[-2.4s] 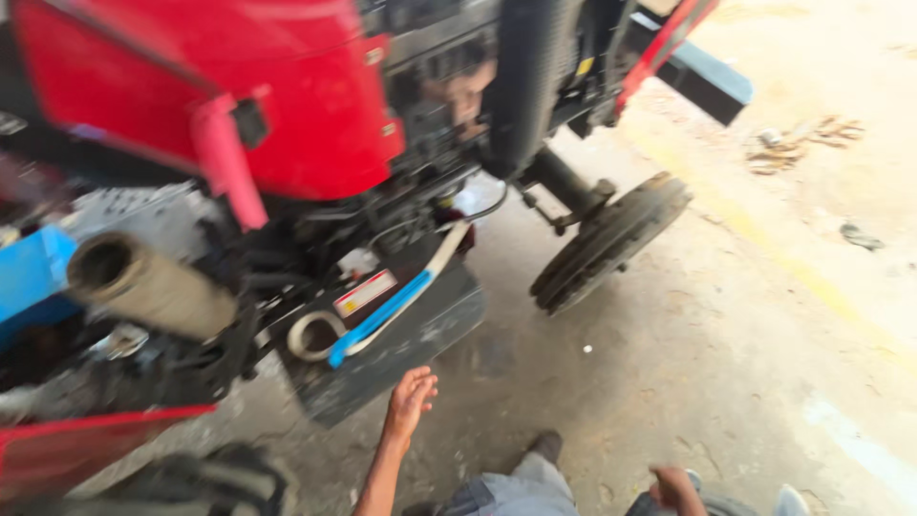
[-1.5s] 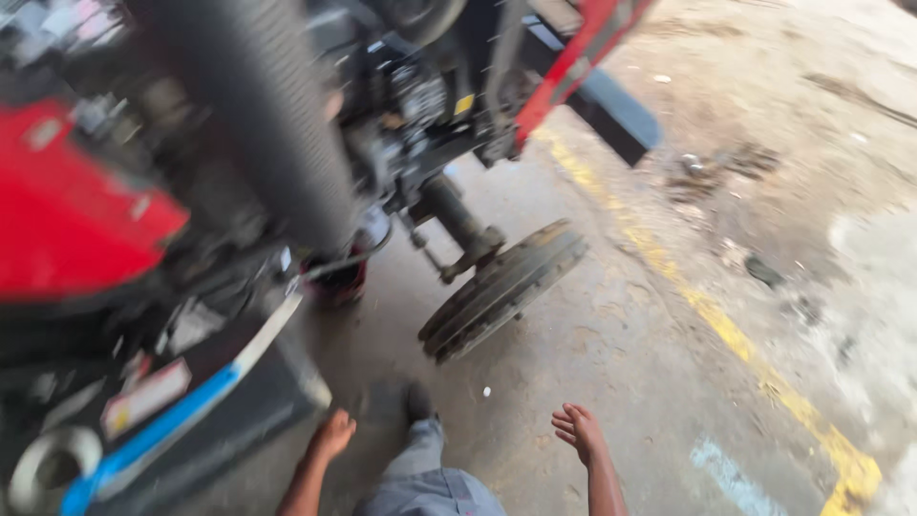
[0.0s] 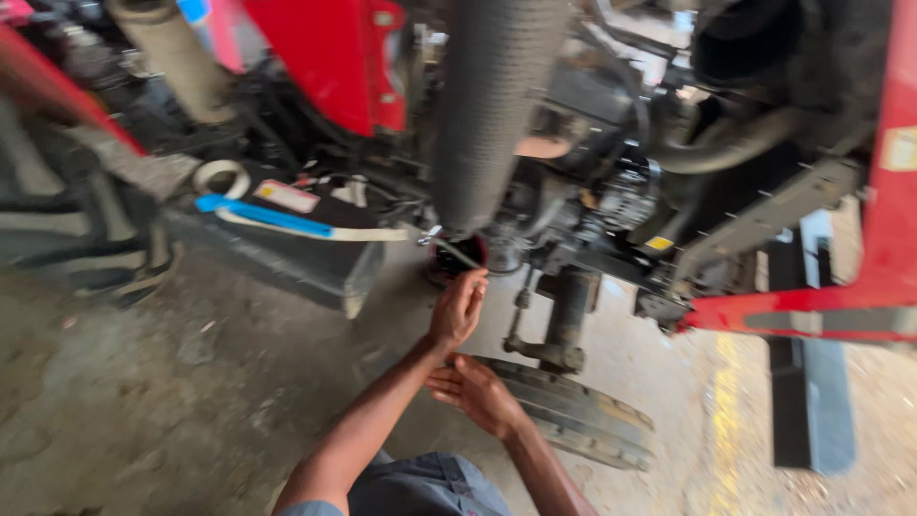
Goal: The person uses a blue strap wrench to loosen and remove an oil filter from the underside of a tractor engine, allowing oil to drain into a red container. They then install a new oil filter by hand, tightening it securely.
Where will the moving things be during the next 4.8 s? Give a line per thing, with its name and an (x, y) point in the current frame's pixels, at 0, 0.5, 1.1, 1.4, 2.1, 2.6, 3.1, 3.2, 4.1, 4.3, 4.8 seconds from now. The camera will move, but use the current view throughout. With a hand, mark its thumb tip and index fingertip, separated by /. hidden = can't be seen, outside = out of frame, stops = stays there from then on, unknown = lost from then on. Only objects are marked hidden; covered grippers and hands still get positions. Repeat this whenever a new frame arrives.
black oil filter with yellow label: hidden (432, 209) (432, 209) (458, 232) (462, 238) (462, 240) (462, 239) (462, 238) (465, 234) stops
left hand: (482, 287)/(482, 269) (355, 328)/(357, 314) (443, 256)/(439, 246) (466, 240)/(453, 225) (466, 243)/(454, 223) (462, 243)/(452, 225) stops
right hand: (465, 357)/(440, 356) (418, 331)/(417, 320) (482, 240)/(483, 238) (487, 229)/(471, 223) (487, 239)/(468, 227) (483, 240)/(469, 228) (483, 240)/(466, 228) (481, 239)/(467, 227) (483, 239)/(465, 230) (485, 240)/(466, 231) (463, 257)/(459, 250)

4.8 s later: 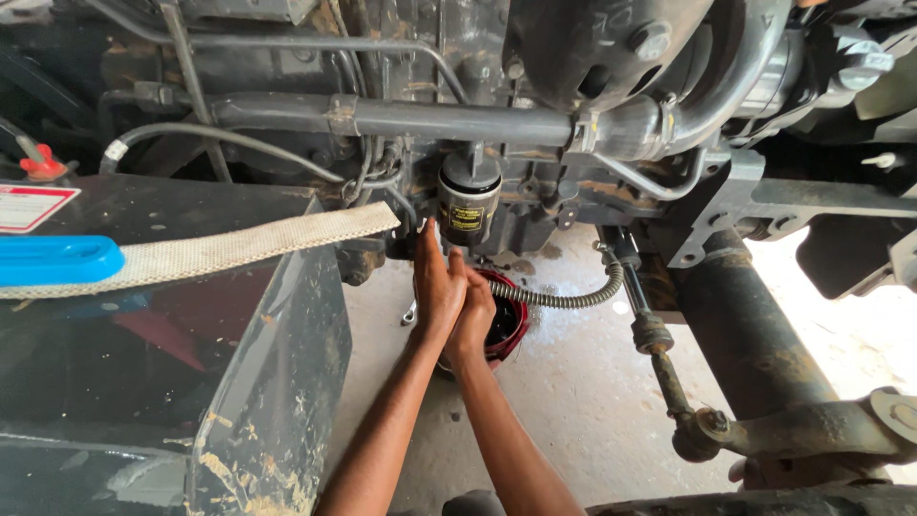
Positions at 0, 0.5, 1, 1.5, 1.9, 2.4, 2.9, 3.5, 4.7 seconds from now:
left hand: (456, 250)/(430, 219) (456, 283)/(444, 249) (451, 288)/(455, 270) (452, 290)/(446, 259) (458, 283)/(437, 238) (470, 258)/(438, 223) (467, 252)/(436, 217) (463, 250)/(430, 215) (514, 97)/(484, 112)
right hand: (472, 284)/(457, 274) (500, 293)/(491, 286) (497, 283)/(492, 271) (494, 274)/(493, 261) (487, 262)/(504, 232) (501, 231)/(470, 224) (492, 240)/(471, 237) (484, 256)/(483, 241) outside

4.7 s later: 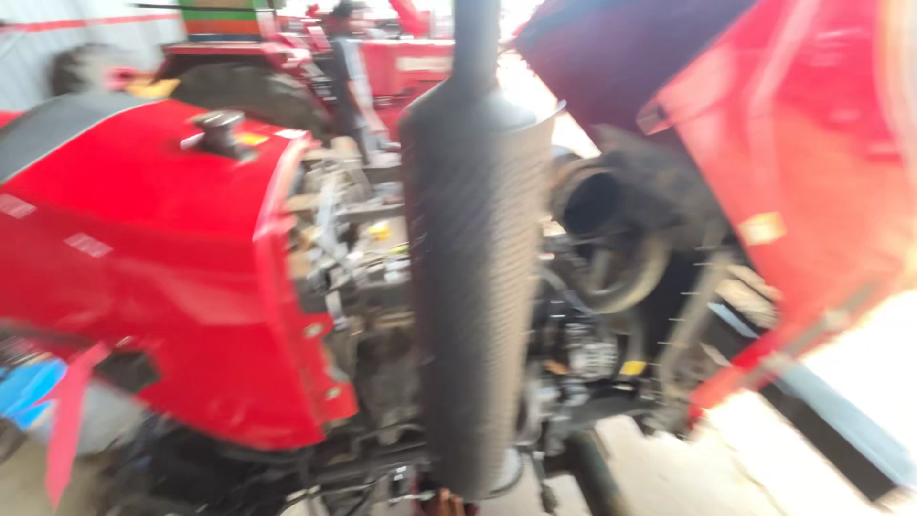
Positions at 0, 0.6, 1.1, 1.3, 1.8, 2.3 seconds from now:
left hand: (477, 488)/(468, 482) outside outside outside outside outside
right hand: (469, 488)/(459, 486) outside outside outside outside outside

